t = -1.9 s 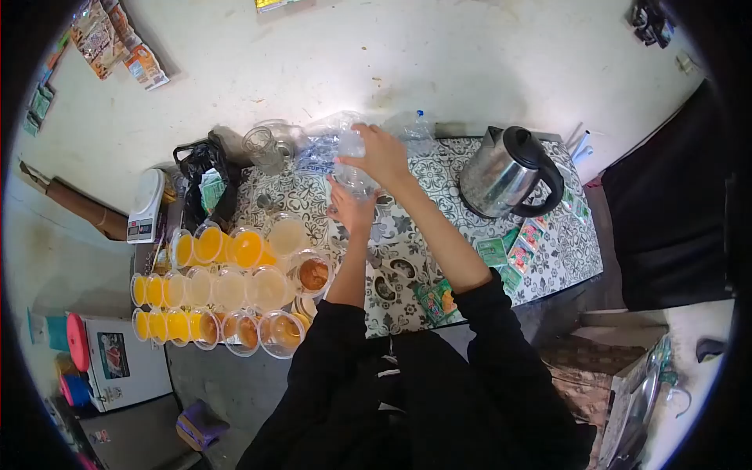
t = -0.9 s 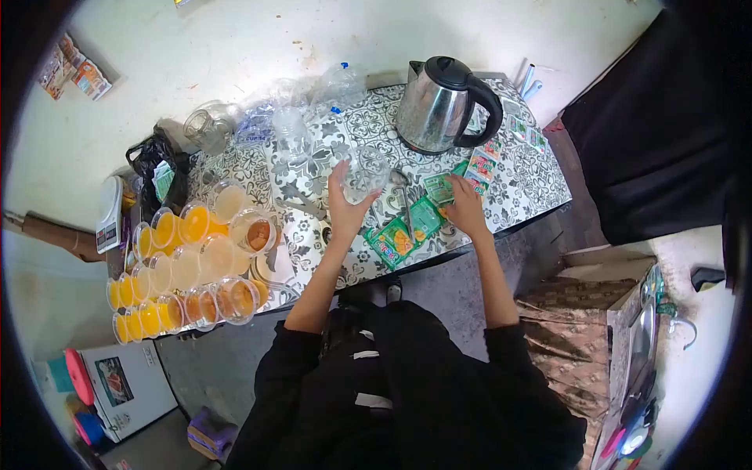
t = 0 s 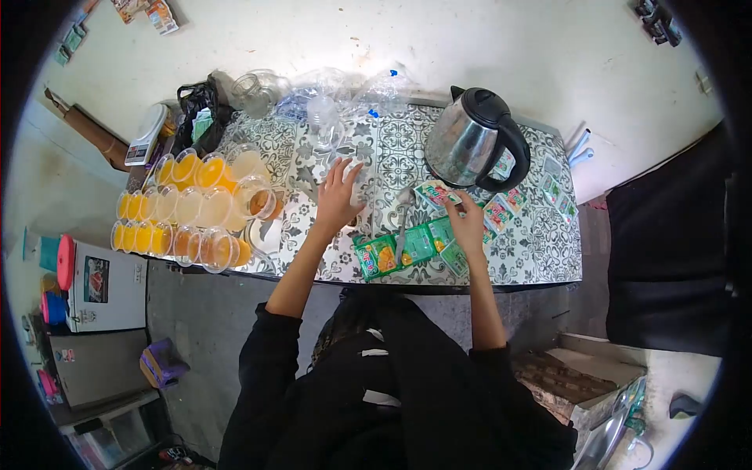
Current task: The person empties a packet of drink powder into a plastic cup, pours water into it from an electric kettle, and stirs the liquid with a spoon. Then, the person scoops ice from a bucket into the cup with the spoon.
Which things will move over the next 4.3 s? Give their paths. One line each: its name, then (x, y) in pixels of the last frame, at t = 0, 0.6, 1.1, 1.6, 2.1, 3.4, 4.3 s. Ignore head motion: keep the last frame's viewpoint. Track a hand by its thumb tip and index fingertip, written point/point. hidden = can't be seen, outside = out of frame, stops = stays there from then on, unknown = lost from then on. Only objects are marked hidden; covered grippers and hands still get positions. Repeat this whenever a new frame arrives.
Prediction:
drink powder packet: (437, 195) (438, 200) (400, 166) (380, 157) (377, 155) (376, 158) (378, 162)
left hand: (360, 205)/(359, 164) (374, 172)/(358, 160) (385, 160)/(383, 148) (366, 162)/(361, 159) (362, 164)/(355, 162) (363, 166)/(351, 159) (362, 176)/(353, 168)
right hand: (445, 201)/(450, 194) (450, 199)/(449, 190) (410, 170)/(412, 156) (390, 158)/(394, 134) (389, 164)/(393, 140) (386, 166)/(389, 155) (388, 168)/(390, 158)

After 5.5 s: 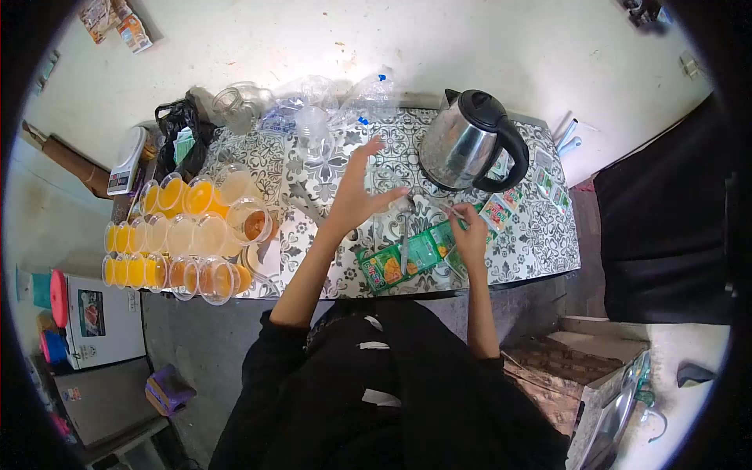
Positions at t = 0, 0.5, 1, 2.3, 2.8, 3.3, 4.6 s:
clear plastic cup: (387, 197) (377, 196) (377, 181) (385, 180) stops
drink powder packet: (442, 208) (431, 222) stops
steel electric kettle: (470, 141) (470, 141) (470, 136) (445, 147) (454, 154) (458, 160) (457, 148)
left hand: (406, 194)/(387, 146) (388, 221)/(354, 168) (385, 202)/(365, 157) (395, 200)/(374, 157) (396, 199)/(372, 157) (388, 195)/(368, 156) (393, 195)/(366, 155)
right hand: (449, 215)/(453, 209) (484, 203)/(519, 186) (515, 143)/(529, 127) (485, 139)/(458, 99) (492, 144)/(466, 105) (505, 152)/(498, 120) (498, 131)/(472, 91)

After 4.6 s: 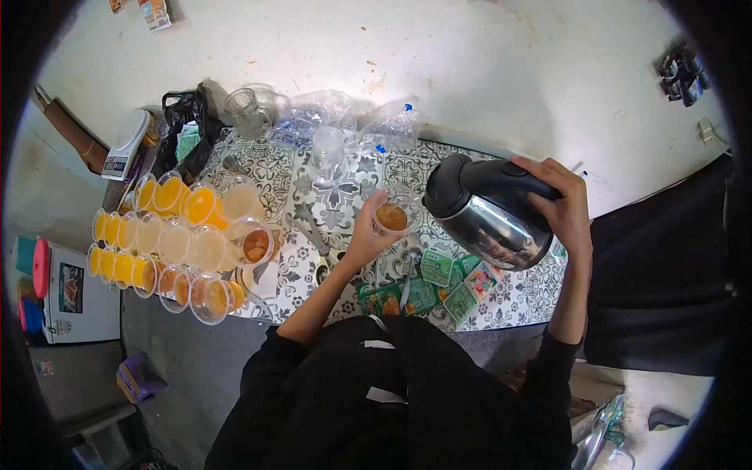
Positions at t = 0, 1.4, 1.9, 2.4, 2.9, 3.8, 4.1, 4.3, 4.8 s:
steel electric kettle: (488, 213) (486, 194) stops
metal spoon: (408, 277) (408, 271) (467, 218) (406, 216) (405, 212) (407, 215) (408, 225) (403, 213) (405, 214)
left hand: (404, 236)/(383, 190) (403, 218)/(389, 171) (403, 238)/(392, 190) (406, 238)/(395, 194) stops
right hand: (529, 200)/(515, 157) (414, 286)/(402, 282) (477, 215)/(476, 197) (412, 229)/(400, 222) (414, 227)/(405, 217) (413, 225)/(403, 219) (414, 234)/(407, 228) (410, 226)/(402, 219) (410, 228)/(403, 222)

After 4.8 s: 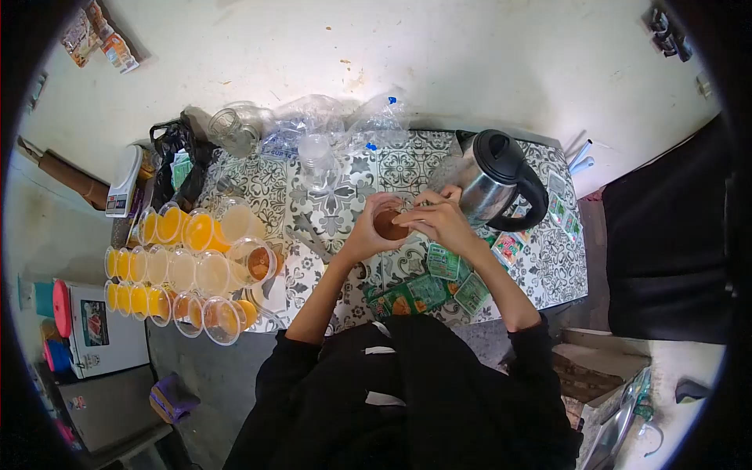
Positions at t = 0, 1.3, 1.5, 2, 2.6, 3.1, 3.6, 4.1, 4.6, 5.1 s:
clear plastic cup: (392, 220) (392, 219) (392, 220) (392, 219) (392, 220) (398, 230) (366, 298) (288, 410) (211, 464) (157, 434)
metal spoon: (399, 215) (407, 226) (397, 222) (397, 226) (395, 217) (397, 223) (366, 297) (279, 423) outside (146, 446)
left hand: (406, 241)/(393, 195) (403, 242)/(390, 195) (404, 242)/(391, 196) (404, 243)/(391, 197) (406, 242)/(391, 198) (412, 252)/(399, 204) (390, 317)/(363, 269) (316, 420)/(272, 386) (229, 467)/(193, 452) (167, 436)/(146, 426)
right hand: (406, 228)/(399, 222) (411, 231)/(405, 225) (404, 235)/(397, 229) (404, 233)/(398, 228) (402, 231)/(395, 224) (402, 238)/(394, 229) (381, 305)/(367, 307) (294, 426)/(275, 436) (216, 469)/outside (152, 445)/(145, 449)

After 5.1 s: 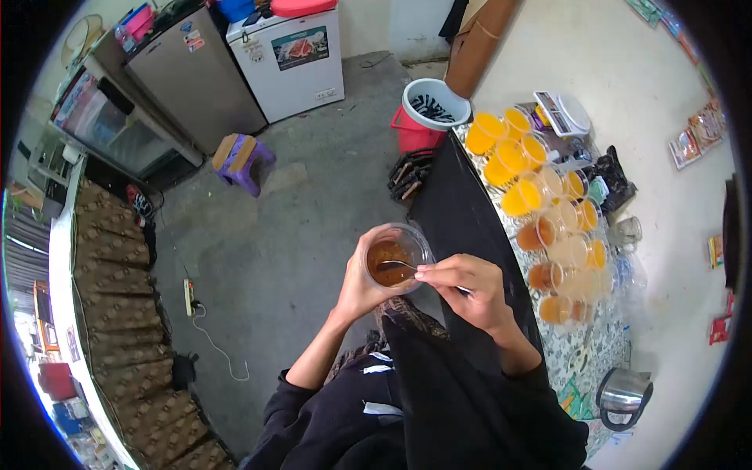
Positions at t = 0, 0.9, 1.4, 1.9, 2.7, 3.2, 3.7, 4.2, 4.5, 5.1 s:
clear plastic cup: (395, 257) (361, 50) (387, 44) (419, 57) (417, 65) (426, 91) stops
metal spoon: (414, 269) (397, 58) (434, 84) (437, 111) (432, 119) (436, 117) (444, 102) (446, 99) (435, 114) (433, 118)
left hand: (415, 285)/(390, 228) (368, 60)/(364, 42) (389, 52)/(390, 39) (423, 64)/(420, 52) (420, 73)/(420, 60) (428, 96)/(426, 86) stops
right hand: (428, 283)/(420, 274) (427, 54)/(416, 58) (441, 86)/(439, 91) (442, 113)/(441, 117) (436, 118)/(433, 121) (441, 119)/(439, 122) (451, 104)/(448, 108) (450, 101)/(449, 105) (440, 113)/(438, 116) (438, 117)/(434, 120)

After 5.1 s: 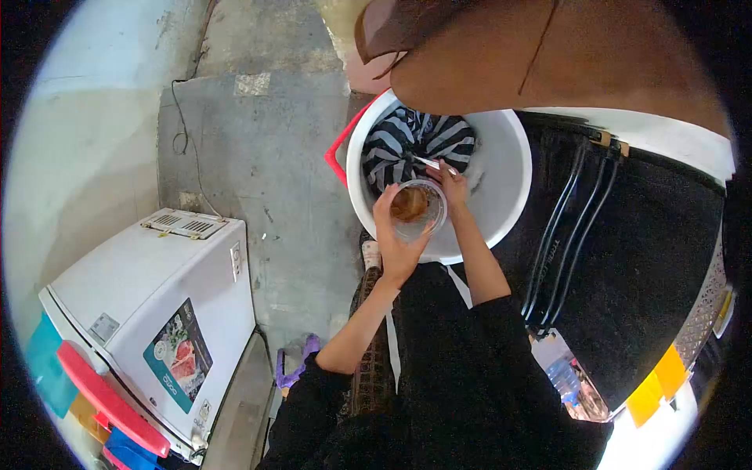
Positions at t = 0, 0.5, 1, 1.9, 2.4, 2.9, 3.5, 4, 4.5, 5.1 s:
clear plastic cup: (416, 208) (413, 198) (412, 186) (412, 205) (409, 195) (409, 185) (473, 227) hidden hidden outside
metal spoon: (431, 163) (449, 168) (469, 187) (415, 161) (436, 163) (461, 165) (535, 241) hidden hidden outside
left hand: (433, 222)/(395, 187) (428, 212)/(393, 180) (431, 198)/(393, 167) (431, 218)/(388, 187) (428, 208)/(386, 180) (426, 196)/(388, 169) (481, 251)/(467, 186) unknown
right hand: (442, 158)/(432, 160) (477, 179)/(464, 177) (508, 202)/(494, 197) (417, 152)/(416, 156) (458, 170)/(448, 169) (497, 182)/(483, 178) (543, 274)/(546, 253) unknown

